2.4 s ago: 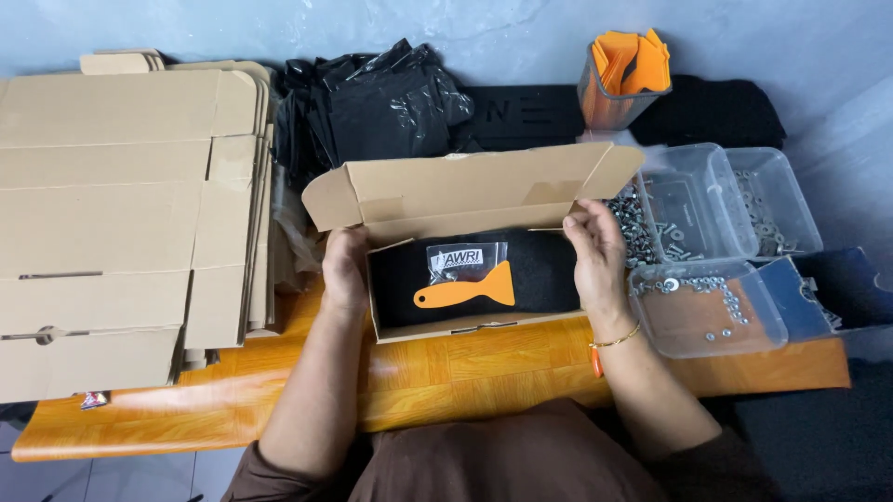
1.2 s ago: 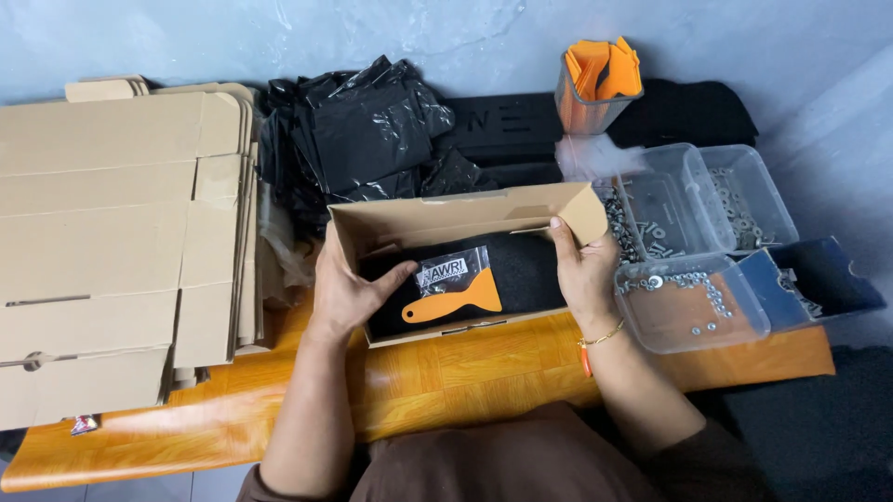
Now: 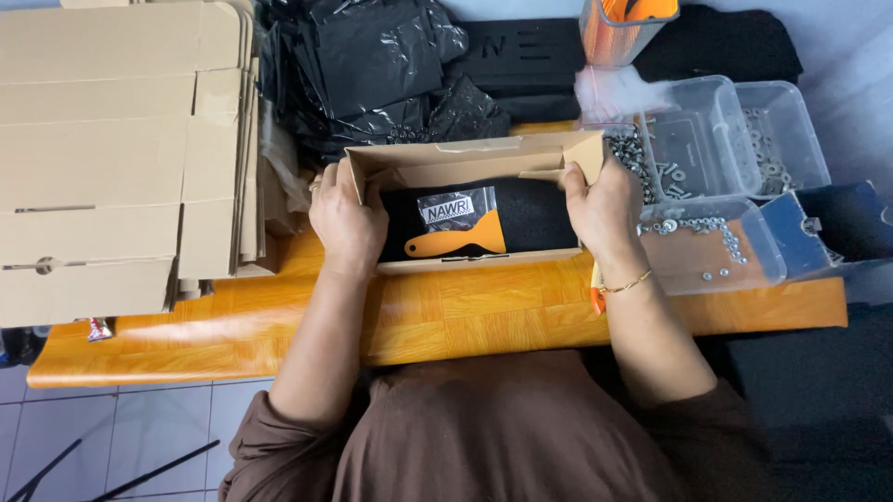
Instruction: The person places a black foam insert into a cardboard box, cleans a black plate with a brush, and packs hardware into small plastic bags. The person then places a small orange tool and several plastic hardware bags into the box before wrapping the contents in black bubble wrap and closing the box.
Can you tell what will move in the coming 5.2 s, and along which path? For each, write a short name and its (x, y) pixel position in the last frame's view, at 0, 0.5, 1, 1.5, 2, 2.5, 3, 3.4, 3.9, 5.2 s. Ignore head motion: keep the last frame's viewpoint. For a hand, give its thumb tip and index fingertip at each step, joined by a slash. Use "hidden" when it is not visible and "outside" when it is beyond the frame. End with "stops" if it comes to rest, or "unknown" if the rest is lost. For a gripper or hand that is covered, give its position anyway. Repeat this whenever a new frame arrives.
open cardboard box: (477, 206) (476, 203) (475, 194) (478, 204) (470, 176) stops
left hand: (377, 187)/(359, 178) (373, 179)/(354, 174) (375, 184)/(355, 171) (371, 193)/(363, 192) (325, 167)/(313, 152) (338, 147)/(301, 135) (332, 125)/(314, 127) (325, 123)/(311, 128) (342, 142)/(310, 110) (303, 115)/(322, 115)
right hand: (571, 168)/(587, 155) (586, 155)/(588, 123) (576, 162)/(589, 160) (568, 185)/(582, 196) (577, 187)/(578, 177) (571, 171)/(577, 161) (444, 134)/(445, 114) (299, 114)/(303, 110) (297, 104)/(308, 98) (319, 116)/(327, 78)

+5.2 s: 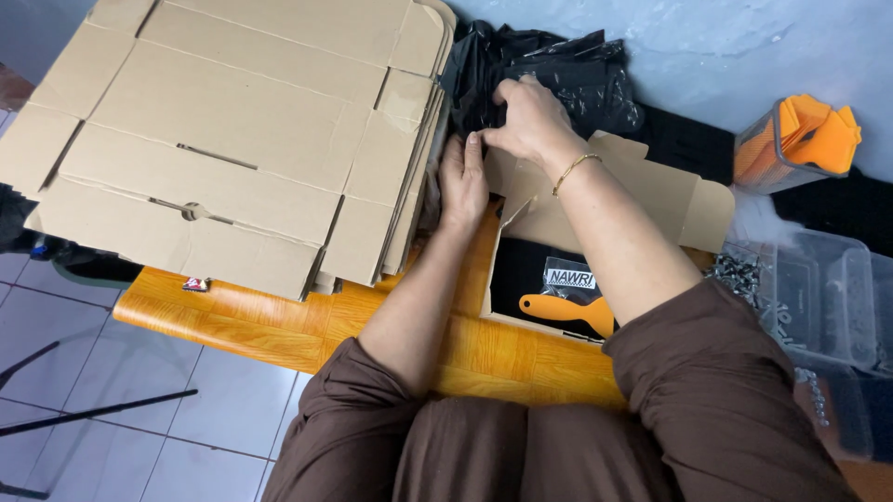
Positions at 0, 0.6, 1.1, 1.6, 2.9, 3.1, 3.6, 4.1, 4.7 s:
left hand: (472, 135)/(482, 139) (488, 148)/(471, 133) (480, 152)/(479, 140) (481, 152)/(479, 146) (485, 153)/(480, 147) (485, 155)/(480, 143) stops
right hand: (478, 138)/(498, 104) (524, 104)/(534, 82) (499, 104)/(519, 85) (515, 89)/(502, 82) (511, 110)/(508, 97) (493, 105)/(509, 103) (496, 117)/(493, 120) (502, 133)/(497, 130) (502, 123)/(498, 126)

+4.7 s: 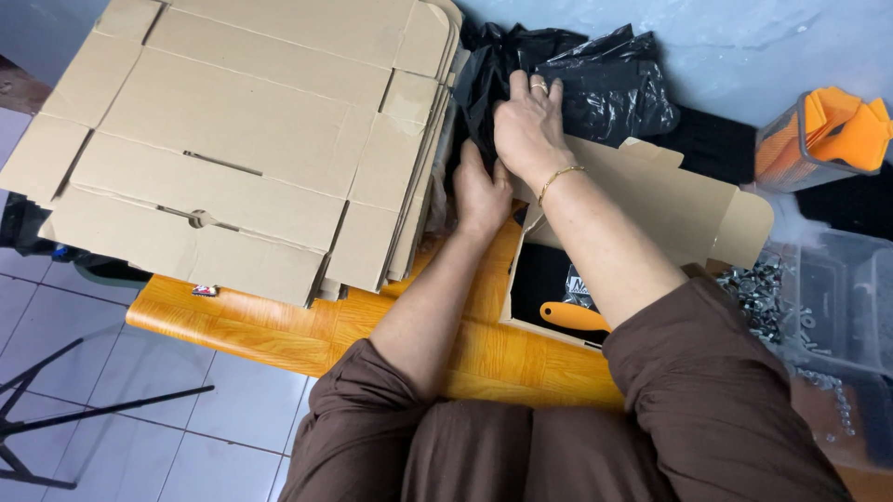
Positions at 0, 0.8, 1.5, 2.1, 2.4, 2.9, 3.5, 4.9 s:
black plastic bag: hidden hidden (516, 61) (520, 57) (517, 54) (515, 54) (513, 55) (535, 44)
left hand: (495, 162)/(490, 146) (527, 154)/(488, 145) (506, 154)/(486, 142) (508, 152)/(487, 139) (509, 152)/(488, 139) (522, 157)/(489, 139) (521, 156)/(489, 137) (511, 168)/(489, 138)
right hand: (510, 123)/(505, 125) (506, 110)/(491, 56) (516, 116)/(537, 60) (539, 103)/(537, 82) (537, 99)/(524, 71) (510, 107)/(528, 108) (530, 105)/(532, 109) (554, 76)/(566, 80)

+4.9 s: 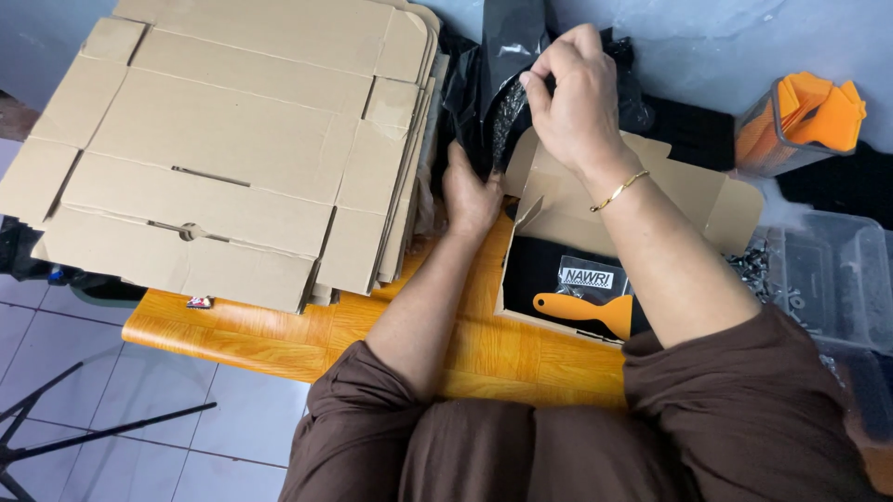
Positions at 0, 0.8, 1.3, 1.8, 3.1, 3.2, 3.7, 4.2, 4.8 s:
black bubble wrap piece: (513, 114) (586, 186) (665, 315) (704, 393) (715, 373) (722, 374) (710, 359) (692, 354) (687, 351)
black plastic bag: (509, 49) (599, 94) (708, 231) (724, 300) (636, 316) (635, 305) (564, 228) (545, 114) (522, 107)
left hand: (496, 170)/(473, 142) (491, 175)/(450, 133) (512, 175)/(483, 128) (657, 293)/(650, 230) (646, 295)/(619, 262) (640, 274)/(611, 248) (571, 204)/(503, 165) (519, 132)/(500, 78) (502, 120)/(498, 71)
right hand: (530, 79)/(541, 82) (636, 140)/(642, 147) (731, 270)/(739, 274) (760, 344)/(772, 344) (755, 354)/(761, 337) (755, 352)/(767, 336) (752, 344)/(764, 321) (736, 341)/(746, 321) (734, 334)/(740, 315)

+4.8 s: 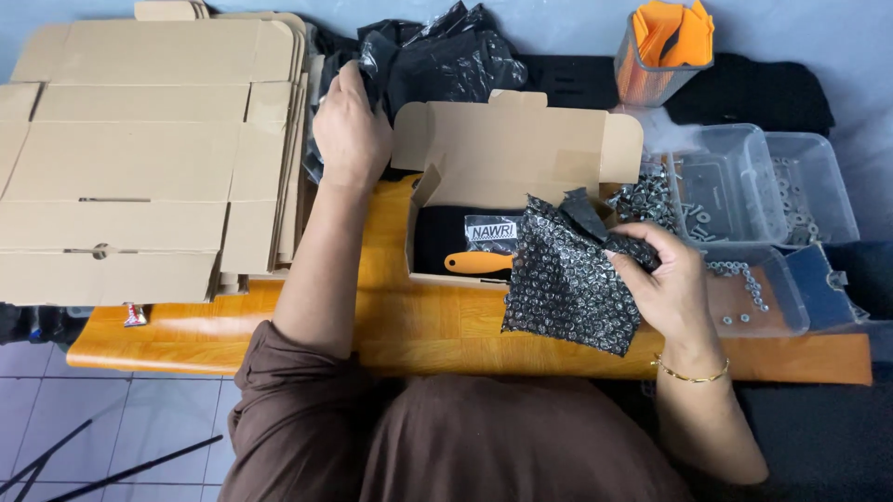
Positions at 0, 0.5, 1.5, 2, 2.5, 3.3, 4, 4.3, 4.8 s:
black bubble wrap piece: (575, 278) (567, 280) (562, 278) (551, 256) (529, 209) (508, 215) (499, 219) stops
black plastic bag: (363, 84) (366, 130) (346, 131) stops
left hand: (373, 103)/(352, 59) (386, 116)/(353, 105) (378, 127)/(372, 85) (519, 196)/(487, 135) (496, 189)/(488, 199) (479, 175)/(475, 181) stops
right hand: (611, 253)/(612, 234) (601, 257)/(601, 236) (593, 252)/(592, 232) (591, 233)/(591, 213) (574, 214)/(601, 162) (559, 217)/(572, 173) (549, 222)/(554, 205) (542, 221)/(546, 206) (542, 226)/(545, 211)

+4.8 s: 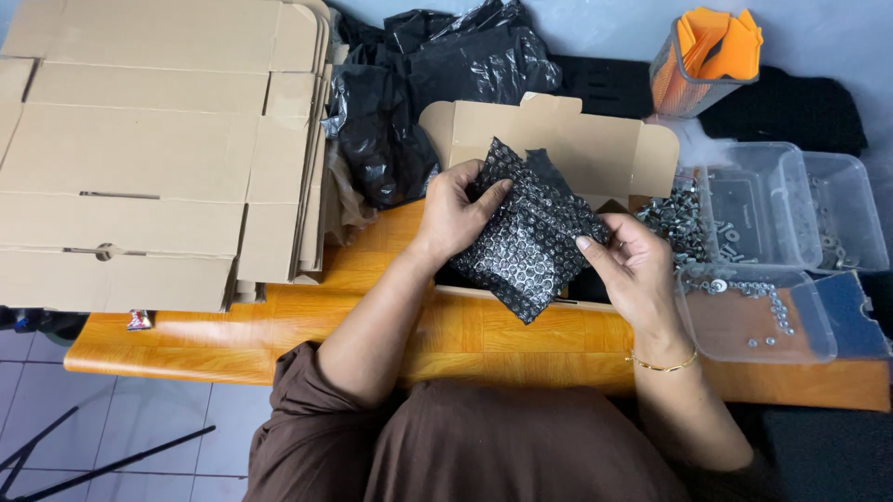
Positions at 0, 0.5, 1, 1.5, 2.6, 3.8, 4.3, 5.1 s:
black bubble wrap piece: (527, 233) (528, 234) (528, 233) (526, 234) (524, 236) (535, 232) (540, 239) (552, 240)
left hand: (510, 182)/(501, 185) (509, 182)/(502, 184) (509, 184)/(502, 186) (507, 187)/(498, 188) (509, 180)/(502, 184) (492, 176)/(487, 124) (500, 179)/(492, 182) (534, 205)/(524, 190)
right hand: (578, 239)/(582, 223) (578, 239)/(582, 226) (577, 238)/(583, 222) (576, 241)/(582, 228) (579, 236)/(583, 222) (593, 228)/(615, 187) (607, 219)/(599, 225) (613, 213)/(602, 185)

